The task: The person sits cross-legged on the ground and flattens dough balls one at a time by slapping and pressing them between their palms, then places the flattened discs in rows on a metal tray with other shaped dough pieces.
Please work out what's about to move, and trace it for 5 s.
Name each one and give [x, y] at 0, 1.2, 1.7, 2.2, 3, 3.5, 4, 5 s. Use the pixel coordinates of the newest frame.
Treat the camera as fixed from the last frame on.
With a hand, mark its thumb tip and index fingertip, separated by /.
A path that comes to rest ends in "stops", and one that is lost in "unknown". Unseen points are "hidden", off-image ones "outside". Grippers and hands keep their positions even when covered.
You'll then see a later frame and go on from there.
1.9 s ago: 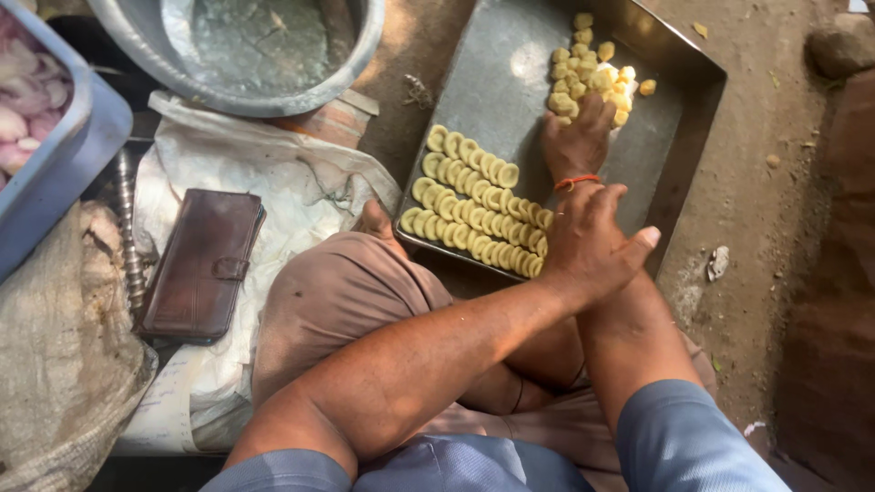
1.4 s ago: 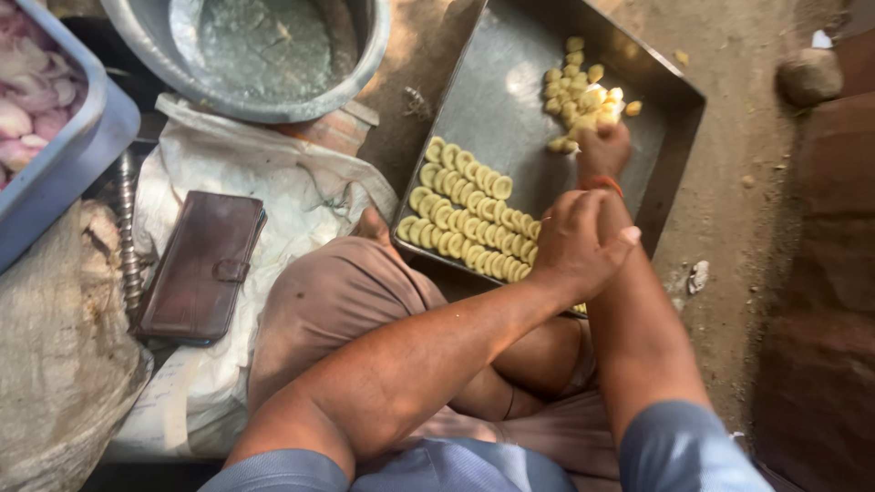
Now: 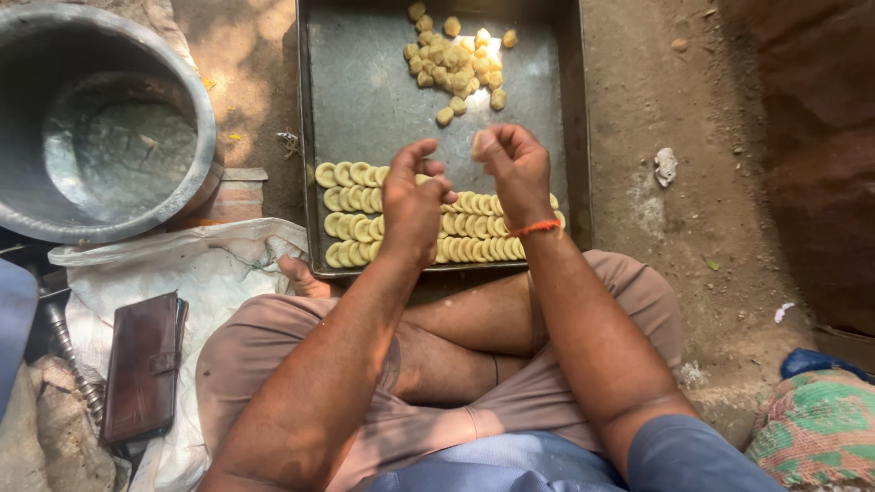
yellow dough piece: [480, 142] hidden hidden [469, 223] [480, 279] [479, 278] [460, 150] [424, 169]
left hand: [441, 172]/[431, 138] [468, 181]/[487, 149] [463, 185]/[492, 156] [416, 153]/[525, 158] [456, 192]/[550, 198] [465, 196]/[523, 177] [350, 149]/[340, 134] [533, 304]/[523, 299]
right hand: [483, 135]/[481, 135] [525, 211]/[535, 89] [530, 227]/[512, 105] [525, 177]/[482, 151] [576, 256]/[511, 191] [582, 259]/[508, 197] [462, 157]/[462, 140] [549, 155]/[535, 155]

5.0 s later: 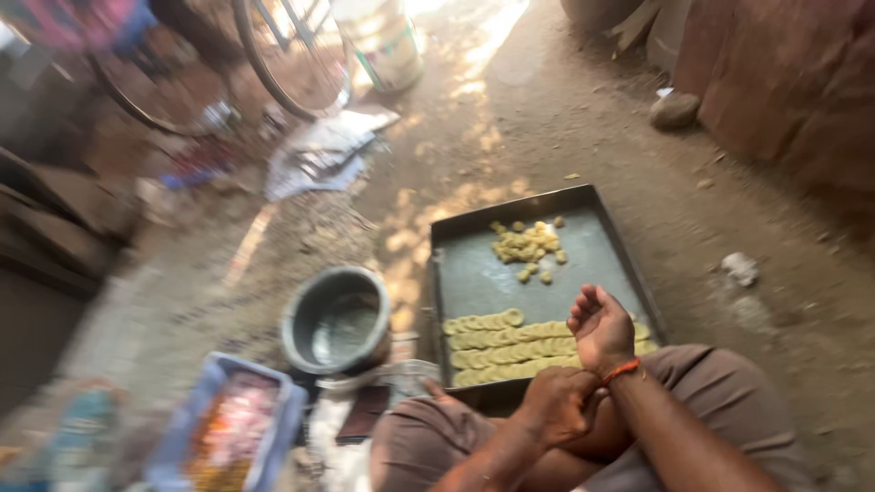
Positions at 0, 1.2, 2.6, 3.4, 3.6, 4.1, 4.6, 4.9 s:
yellow dough piece: [545, 276] [545, 276] hidden hidden hidden hidden hidden [538, 340]
left hand: [603, 394]/[595, 392] [630, 440]/[623, 439] [504, 292]/[507, 290] [524, 317]/[539, 286] [501, 312]/[524, 278] [487, 312]/[531, 272] [512, 323]/[565, 303] [479, 309]/[549, 281]
right hand: [601, 287]/[589, 289] [591, 288]/[576, 293] [532, 300]/[534, 279] [528, 310]/[514, 274] [516, 363]/[490, 299] [532, 357]/[528, 274] [571, 321]/[535, 271] [536, 302]/[522, 279]

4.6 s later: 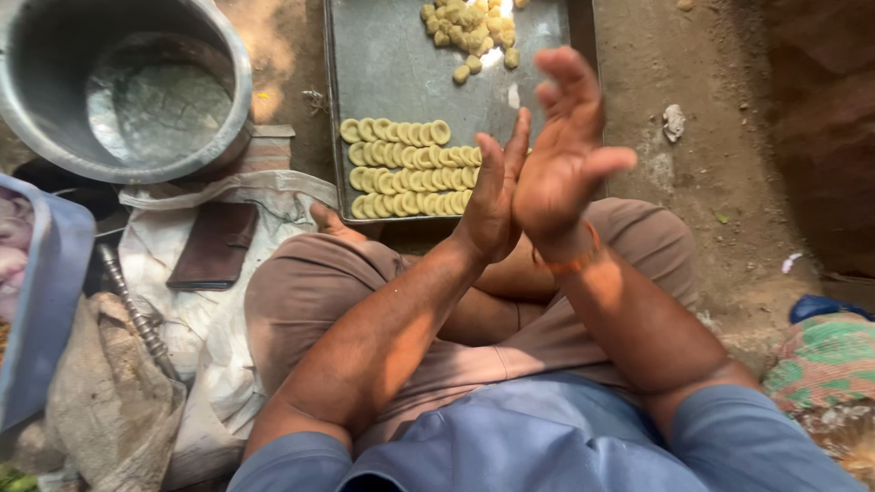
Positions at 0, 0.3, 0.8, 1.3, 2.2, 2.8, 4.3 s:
yellow dough piece: hidden [501, 175] [487, 186] [504, 249] [454, 113] [447, 136] [447, 136]
yellow dough piece: [461, 74] [461, 74] [461, 74] [461, 74] [461, 74] [459, 75] [492, 110]
left hand: [475, 145]/[531, 125] [438, 116]/[534, 90] [454, 86]/[526, 117] [488, 150]/[565, 113] [360, 96]/[365, 81] [428, 92]/[432, 84] [473, 126]/[473, 115]
right hand: [609, 177]/[553, 74] [578, 138]/[534, 84] [497, 169]/[491, 147] [616, 301]/[509, 201] [459, 118]/[456, 108] [455, 92]/[462, 63] [493, 123]/[495, 125]

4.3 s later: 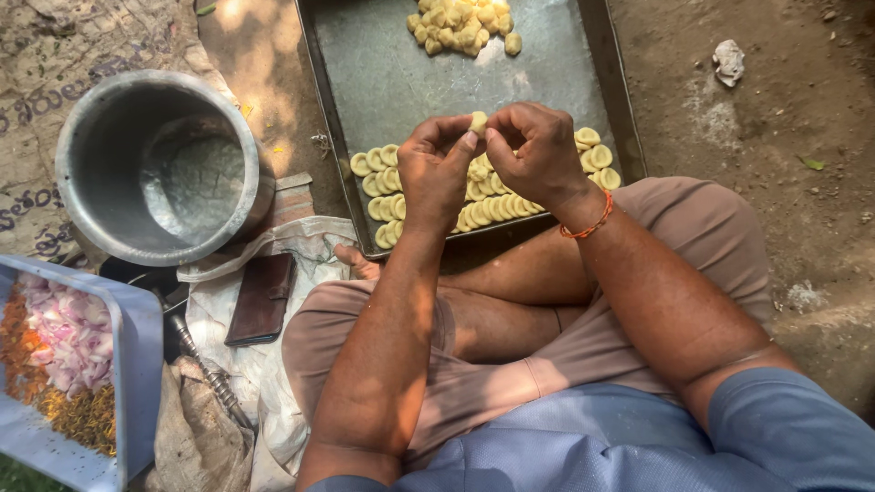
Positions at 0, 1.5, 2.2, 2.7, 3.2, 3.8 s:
yellow dough piece: [477, 123] [470, 126] [472, 125] [447, 130] hidden hidden
left hand: [473, 134]/[472, 121] [461, 133]/[463, 124] [462, 132]/[464, 123] [419, 133]/[432, 120] [412, 148]/[460, 100] [469, 158]/[514, 119]
right hand: [490, 129]/[492, 131] [487, 129]/[485, 131] [489, 125]/[488, 131] [704, 25]/[715, 15] [467, 195]/[442, 107] [551, 185]/[534, 73]

